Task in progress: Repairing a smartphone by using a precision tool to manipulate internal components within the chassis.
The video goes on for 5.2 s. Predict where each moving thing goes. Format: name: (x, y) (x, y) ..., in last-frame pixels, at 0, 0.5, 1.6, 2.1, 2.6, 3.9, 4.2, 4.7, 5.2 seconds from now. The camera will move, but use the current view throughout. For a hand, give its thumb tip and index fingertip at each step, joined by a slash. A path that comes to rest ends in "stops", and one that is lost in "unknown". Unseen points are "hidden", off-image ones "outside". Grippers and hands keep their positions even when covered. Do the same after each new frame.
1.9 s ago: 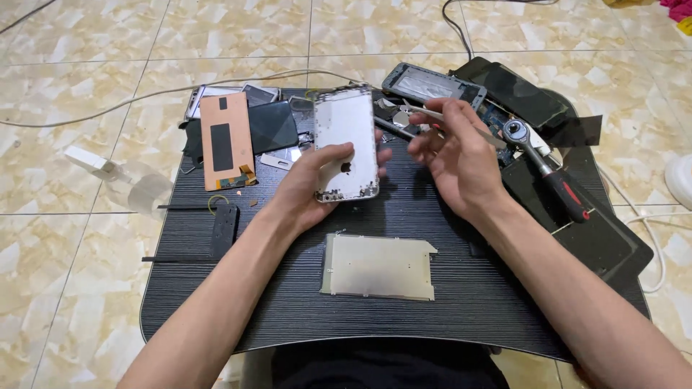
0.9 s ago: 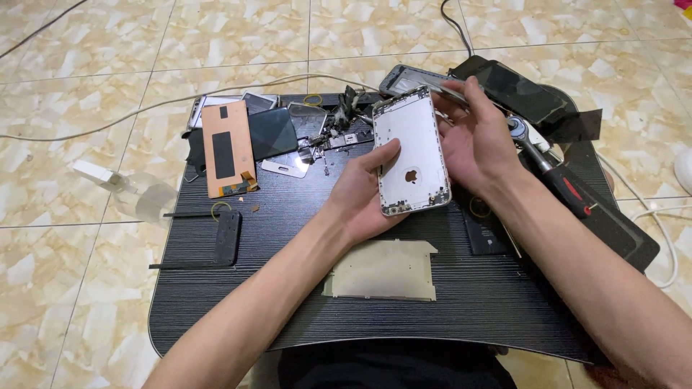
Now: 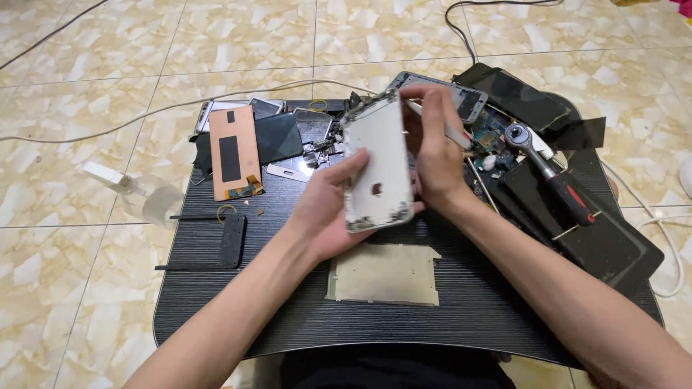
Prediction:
silver iPhone rear chassis: (377, 162) (316, 154) (262, 139) (269, 145) (263, 144) (311, 160) (310, 161) (329, 160) (328, 147)
curved metal tweezers: (443, 125) (418, 167) (402, 179) (407, 152) hidden (402, 158) (412, 152) (426, 161) (425, 170)
left hand: (365, 152)/(386, 151) (306, 148)/(320, 145) (255, 134)/(271, 126) (263, 141)/(273, 132) (254, 139)/(269, 127) (303, 159)/(307, 165) (311, 141)/(322, 151) (294, 126)/(341, 136) (290, 122)/(348, 122)
right hand: (439, 89)/(405, 91) (417, 144)/(390, 144) (371, 170)/(339, 178) (377, 135)/(364, 127) (397, 107)/(379, 103) (374, 133)/(358, 138) (387, 123)/(368, 128) (405, 138)/(383, 139) (392, 162)/(394, 152)

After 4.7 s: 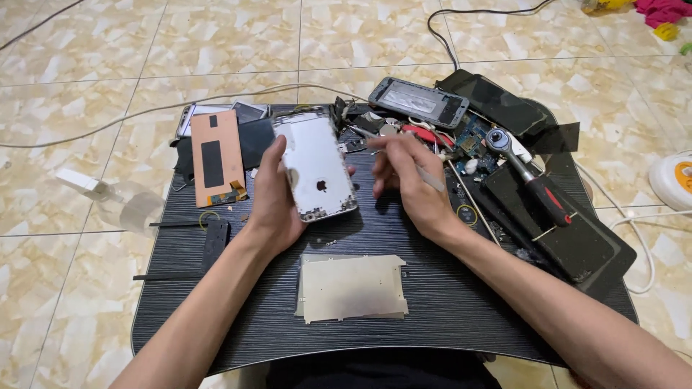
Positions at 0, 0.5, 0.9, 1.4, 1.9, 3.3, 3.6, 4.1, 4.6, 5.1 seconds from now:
curved metal tweezers: (411, 166) (411, 175) (402, 185) (396, 190) (391, 194) (403, 174) (403, 174) (402, 175) (400, 180) (399, 182)
left hand: (279, 132)/(327, 141) (276, 127)/(334, 128) (278, 130)/(334, 132) stops
right hand: (390, 143)/(369, 145) (378, 167)/(380, 157) (369, 184)/(368, 172) (368, 188)/(362, 177) (364, 188)/(360, 182) (367, 170)/(369, 166) (368, 169)/(369, 164) (368, 167)/(369, 162) (366, 171)/(367, 166) (365, 174)/(367, 168)

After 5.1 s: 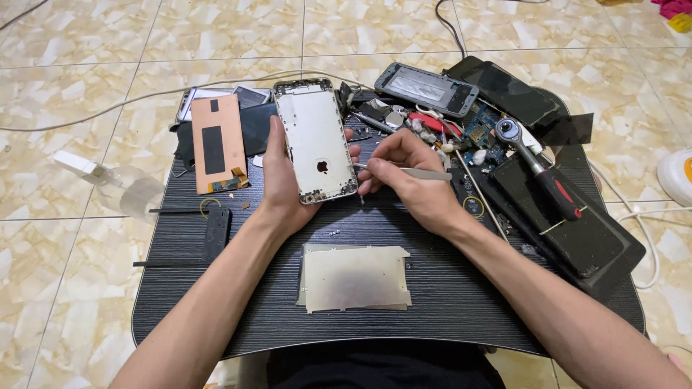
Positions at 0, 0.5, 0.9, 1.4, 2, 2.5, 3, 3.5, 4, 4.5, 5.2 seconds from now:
curved metal tweezers: (404, 172) (408, 165) (408, 164) (409, 163) (409, 158) (410, 160) stops
left hand: (276, 117)/(339, 120) (284, 117)/(340, 120) (287, 118)/(341, 121) (277, 121)/(330, 117) (330, 142)/(333, 125) (336, 141)/(340, 124) (339, 143)/(339, 129) (332, 141)/(335, 129) (332, 142)/(338, 131) (334, 141)/(339, 127) (335, 138)/(339, 128)
right hand: (370, 163)/(371, 156) (375, 158)/(376, 152) (376, 157)/(377, 152) (378, 154)/(381, 145) (385, 144)/(389, 141) (381, 149)/(387, 146) (381, 152)/(386, 149) (378, 158)/(382, 155) (384, 148)/(388, 146) (385, 146)/(386, 139) (381, 155)/(379, 149)

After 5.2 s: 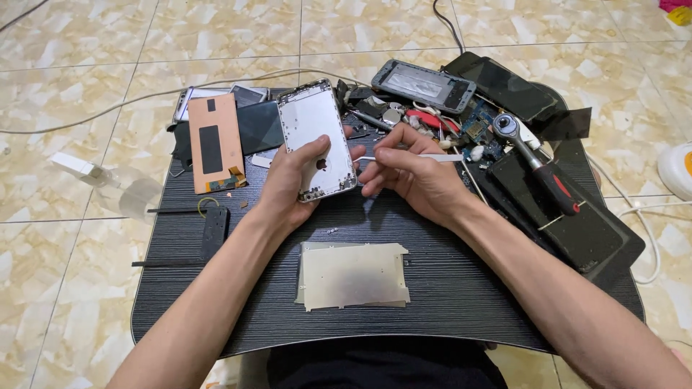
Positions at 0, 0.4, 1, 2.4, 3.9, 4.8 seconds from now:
silver iPhone rear chassis: (317, 140) (318, 140) (325, 141) (333, 95) (385, 80) (325, 125)
curved metal tweezers: (411, 158) (407, 161) (420, 156) (410, 134) (465, 111) (415, 162)
left hand: (331, 136)/(336, 126) (333, 138)/(339, 126) (328, 129)/(344, 129) (368, 145)/(366, 121) (342, 101)/(361, 105) (321, 123)/(322, 106)
right hand: (377, 152)/(376, 147) (373, 157)/(368, 151) (389, 146)/(384, 144) (368, 114)/(379, 112) (422, 91)/(432, 89) (372, 158)/(376, 147)

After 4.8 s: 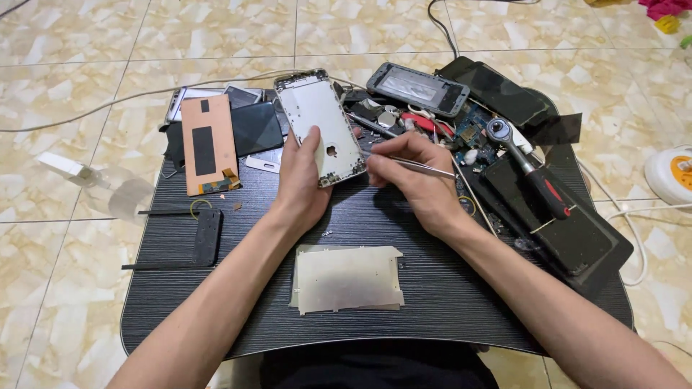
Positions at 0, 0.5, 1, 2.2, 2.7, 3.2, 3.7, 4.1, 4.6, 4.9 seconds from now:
silver iPhone rear chassis: (320, 128) (328, 131) (334, 131) (337, 128) stops
curved metal tweezers: (411, 165) (410, 167) (410, 163) (422, 156) (424, 156) (424, 157) (425, 158) (420, 168) (425, 156) (427, 155)
left hand: (316, 126)/(318, 108) (326, 131)/(323, 113) (347, 152)/(341, 121) (346, 145)/(344, 118) (342, 136)/(348, 120) (345, 132)/(349, 126) (343, 135)/(347, 124) stops
right hand: (368, 161)/(372, 150) (374, 157)/(389, 152) (373, 153)/(392, 153) (387, 143)/(394, 151) (386, 145)/(397, 153) (389, 148)/(400, 155) (385, 147)/(398, 156) (386, 151)/(395, 164) (388, 146)/(403, 157) (389, 142)/(405, 154)

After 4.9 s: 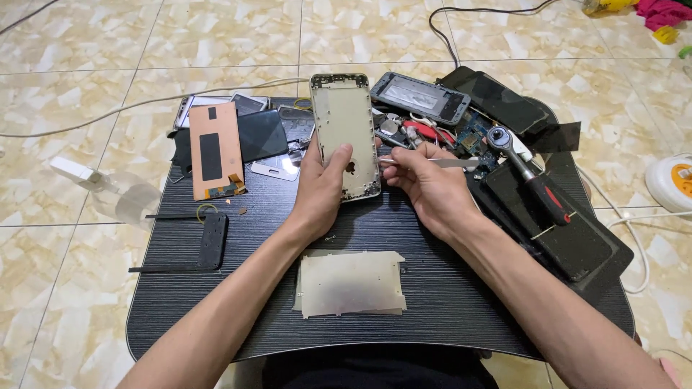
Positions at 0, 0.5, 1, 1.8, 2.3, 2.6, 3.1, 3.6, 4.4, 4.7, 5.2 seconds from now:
silver iPhone rear chassis: (345, 137) (347, 138) (340, 137) (340, 138) (338, 136) (338, 137) (329, 135) (327, 137) (343, 135) (346, 136) (348, 138)
curved metal tweezers: (429, 162) (428, 160) (467, 152) (436, 131) (429, 127) (431, 154) (410, 170) (411, 171) (423, 160) stops
left hand: (348, 146)/(351, 129) (352, 143)/(356, 131) (343, 144)/(347, 125) (338, 142)/(346, 126) (334, 142)/(339, 123) (333, 143)/(340, 127) (332, 138)/(338, 119) (321, 142)/(328, 129) (343, 135)/(324, 121) (346, 135)/(325, 119) (348, 137)/(326, 120)
right hand: (392, 149)/(408, 161) (393, 146)/(406, 159) (416, 149)/(433, 163) (398, 130)/(408, 141) (388, 120)/(399, 134) (406, 123)/(400, 140) (374, 163)/(385, 158) (380, 160)/(386, 161) (393, 146)/(396, 151) stops

